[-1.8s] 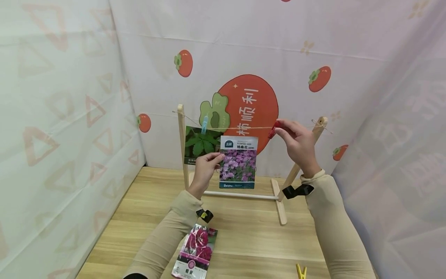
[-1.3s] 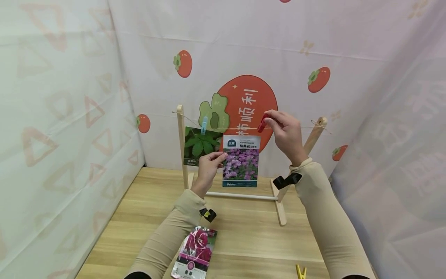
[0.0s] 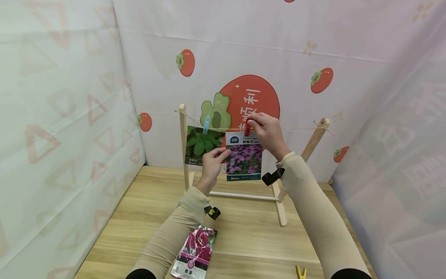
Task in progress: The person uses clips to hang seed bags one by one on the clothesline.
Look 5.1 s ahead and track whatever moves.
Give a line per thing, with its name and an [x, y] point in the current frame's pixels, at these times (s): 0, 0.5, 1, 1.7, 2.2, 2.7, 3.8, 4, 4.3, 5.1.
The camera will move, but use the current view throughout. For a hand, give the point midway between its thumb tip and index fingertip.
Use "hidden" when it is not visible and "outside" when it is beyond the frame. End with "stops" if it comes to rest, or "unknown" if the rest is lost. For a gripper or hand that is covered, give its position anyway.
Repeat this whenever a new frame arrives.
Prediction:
left hand: [230, 150] [231, 151] [228, 153] [226, 152] [225, 155] [228, 164] [221, 179] [218, 181] [214, 186] [208, 199]
right hand: [247, 119] [247, 122] [248, 127] [252, 140] [257, 153] [260, 165] [266, 188] [268, 192] [271, 197] [281, 217]

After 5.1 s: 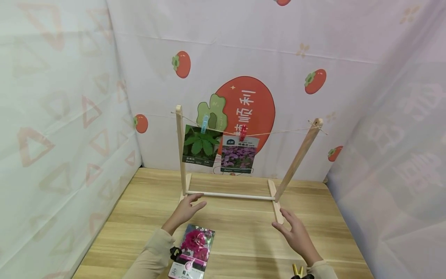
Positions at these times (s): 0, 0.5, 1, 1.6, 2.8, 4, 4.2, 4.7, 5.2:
magenta flower seed packet: [193, 253] [193, 253] [193, 253] [193, 253] [194, 254] [197, 251] [198, 251] [198, 249] [201, 242]
yellow clothespin: [298, 271] [298, 271] [298, 271] [298, 271] [297, 275] hidden hidden hidden [294, 253]
left hand: [205, 199] [202, 206] [201, 215] [197, 229] [190, 235] [192, 226] [192, 225] [193, 223] [193, 218]
right hand: [277, 216] [280, 228] [282, 242] [290, 258] [296, 273] [294, 270] [294, 270] [293, 266] [291, 258]

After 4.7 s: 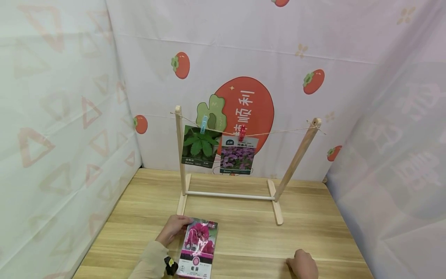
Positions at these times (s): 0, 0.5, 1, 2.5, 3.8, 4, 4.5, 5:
magenta flower seed packet: [198, 249] [201, 242] [202, 235] [201, 216] [203, 210] [204, 209] [209, 200] [217, 194]
yellow clothespin: hidden [293, 252] [291, 248] [285, 223] [286, 207] [287, 204] [288, 197] [289, 190]
left hand: [193, 223] [192, 218] [192, 213] [194, 201] [194, 195] [193, 192] [198, 183] [204, 175]
right hand: [293, 266] [291, 257] [288, 251] [284, 225] [285, 210] [285, 207] [286, 199] [289, 192]

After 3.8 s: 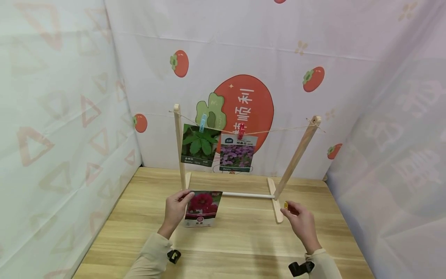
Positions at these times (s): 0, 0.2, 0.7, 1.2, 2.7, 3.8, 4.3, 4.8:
magenta flower seed packet: [203, 208] [203, 208] [209, 199] [216, 193] [235, 177] [260, 167] [268, 163] [276, 160]
yellow clothespin: [286, 205] [286, 203] [287, 195] [288, 188] [295, 166] [293, 143] [287, 131] [280, 124]
left hand: [193, 193] [193, 190] [197, 181] [204, 174] [224, 156] [247, 146] [255, 143] [261, 141]
right hand: [285, 208] [285, 205] [286, 197] [288, 190] [296, 167] [296, 141] [289, 128] [283, 118]

